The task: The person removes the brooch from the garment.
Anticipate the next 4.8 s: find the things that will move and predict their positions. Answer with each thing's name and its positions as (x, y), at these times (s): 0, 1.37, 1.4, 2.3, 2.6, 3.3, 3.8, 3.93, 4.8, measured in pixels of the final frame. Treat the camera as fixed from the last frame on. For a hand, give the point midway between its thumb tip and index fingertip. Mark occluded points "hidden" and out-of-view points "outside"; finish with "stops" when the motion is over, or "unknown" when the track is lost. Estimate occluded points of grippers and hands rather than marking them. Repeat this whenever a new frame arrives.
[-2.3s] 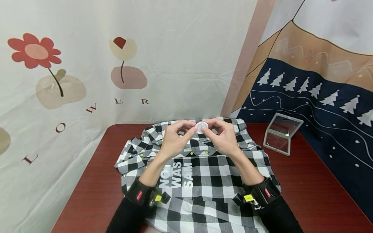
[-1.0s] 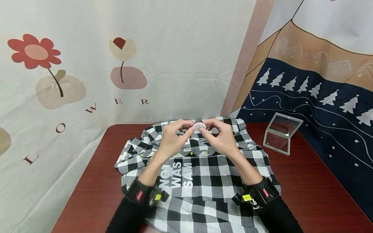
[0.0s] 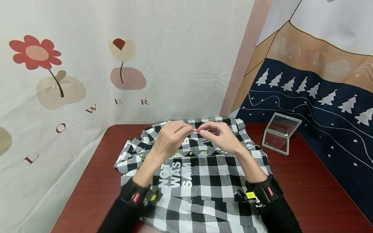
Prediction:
round red and white brooch: (196, 131) (197, 133) (198, 133) (232, 135) (242, 136) (265, 136) (276, 139) stops
left hand: (194, 132) (196, 136) (196, 136) (209, 133) (219, 137) (235, 143) (240, 148) stops
right hand: (200, 132) (201, 135) (201, 135) (233, 137) (243, 138) (267, 138) (277, 139) stops

